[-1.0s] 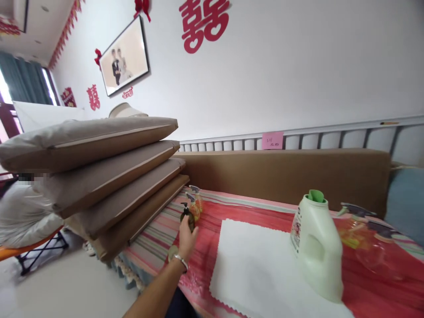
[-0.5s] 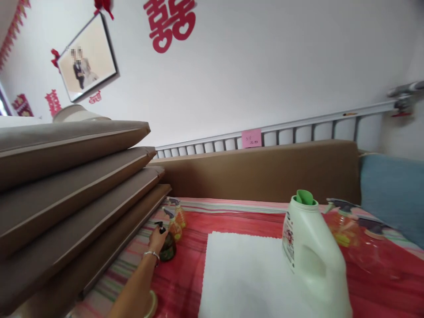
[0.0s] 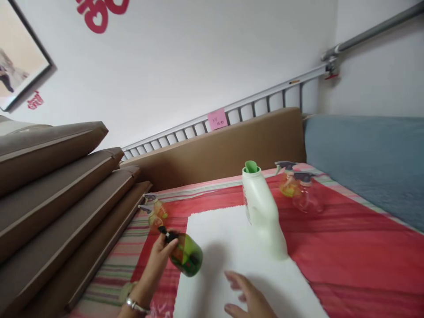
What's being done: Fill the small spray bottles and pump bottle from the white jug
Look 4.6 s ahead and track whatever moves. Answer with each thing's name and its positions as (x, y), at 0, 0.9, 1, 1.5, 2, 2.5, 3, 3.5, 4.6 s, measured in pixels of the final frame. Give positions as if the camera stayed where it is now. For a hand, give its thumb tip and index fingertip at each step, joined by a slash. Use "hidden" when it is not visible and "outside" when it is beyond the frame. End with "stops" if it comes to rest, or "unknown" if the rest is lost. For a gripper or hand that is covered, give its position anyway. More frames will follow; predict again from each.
green pump bottle: (186, 254) (243, 282) (241, 281) (237, 282) (237, 280) (236, 284) (235, 287) (235, 286) (232, 280)
black pump head with tube: (166, 233) (229, 256) (227, 257) (225, 261) (229, 256) (223, 259) (220, 261) (218, 260) (217, 273)
left hand: (176, 238)/(174, 233) (240, 269)/(231, 247) (237, 266)/(228, 248) (231, 270)/(226, 248) (235, 270)/(230, 251) (231, 274)/(227, 252) (232, 275)/(225, 254) (230, 274)/(224, 253) (230, 280)/(220, 254)
right hand: (234, 310)/(226, 270) (242, 310)/(242, 253) (241, 308)/(242, 252) (239, 310)/(239, 254) (238, 314)/(240, 254) outside/(237, 257) outside/(237, 258) (237, 316)/(237, 257) (233, 304)/(237, 256)

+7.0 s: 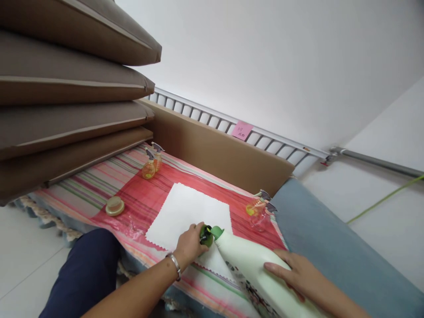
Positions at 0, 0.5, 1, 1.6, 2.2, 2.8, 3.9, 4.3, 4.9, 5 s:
white jug with green spout: (268, 277) (277, 277) (279, 276) (281, 275) stops
right hand: (264, 260)/(269, 272) (266, 254)/(273, 264) unknown

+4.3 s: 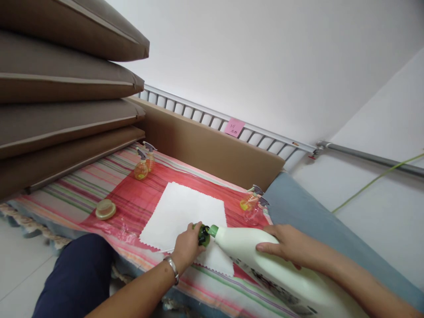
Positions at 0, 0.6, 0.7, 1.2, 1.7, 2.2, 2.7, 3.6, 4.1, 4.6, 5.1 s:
green pump bottle: (203, 236) (204, 236) (204, 236) (202, 235) (201, 235) (198, 236) (200, 235) (202, 218) (216, 235) (202, 241) (209, 239)
black pump head with tube: hidden hidden hidden hidden hidden hidden hidden (189, 211) (203, 221) (201, 186) (204, 209)
white jug with green spout: (276, 267) (276, 267) (276, 268) (269, 275) (251, 233) (242, 211) stops
left hand: (202, 249)/(202, 223) (202, 249)/(202, 223) (202, 249)/(202, 223) (201, 248)/(200, 222) (199, 246)/(198, 221) (198, 245)/(197, 220) (198, 246)/(199, 219) (205, 222)/(193, 201) (216, 230)/(206, 206) (212, 179)/(208, 177) (212, 206)/(214, 210)
right hand: (258, 244)/(264, 247) (257, 244)/(263, 247) (258, 245)/(263, 248) (259, 255)/(263, 262) unknown

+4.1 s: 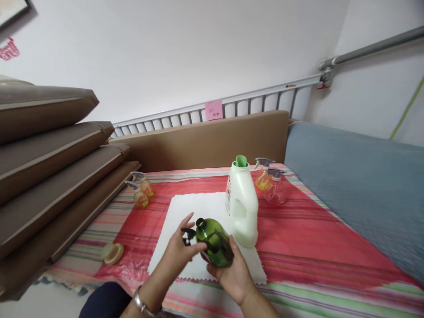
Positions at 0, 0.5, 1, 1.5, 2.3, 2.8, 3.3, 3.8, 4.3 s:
green pump bottle: (215, 243) (203, 256) (207, 252) stops
black pump head with tube: (188, 235) (152, 204) (181, 222) (182, 220) (185, 219) stops
left hand: (203, 241)/(192, 214) (161, 191)/(163, 188) (187, 215)/(199, 216) (193, 226)/(192, 218) (193, 229)/(191, 213) (192, 230)/(190, 214) (192, 231)/(192, 218) (194, 233)/(193, 216) (196, 232)/(196, 220)
right hand: (225, 235)/(212, 236) (213, 244)/(200, 251) (217, 241)/(203, 244) (219, 240)/(203, 244) (219, 239)/(198, 245) stops

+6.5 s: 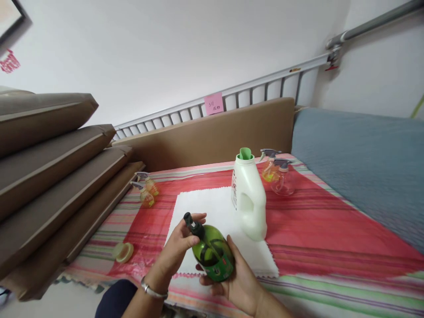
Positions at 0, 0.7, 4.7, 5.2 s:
left hand: (199, 236)/(202, 218) (203, 231)/(202, 221) (197, 244)/(199, 234) unknown

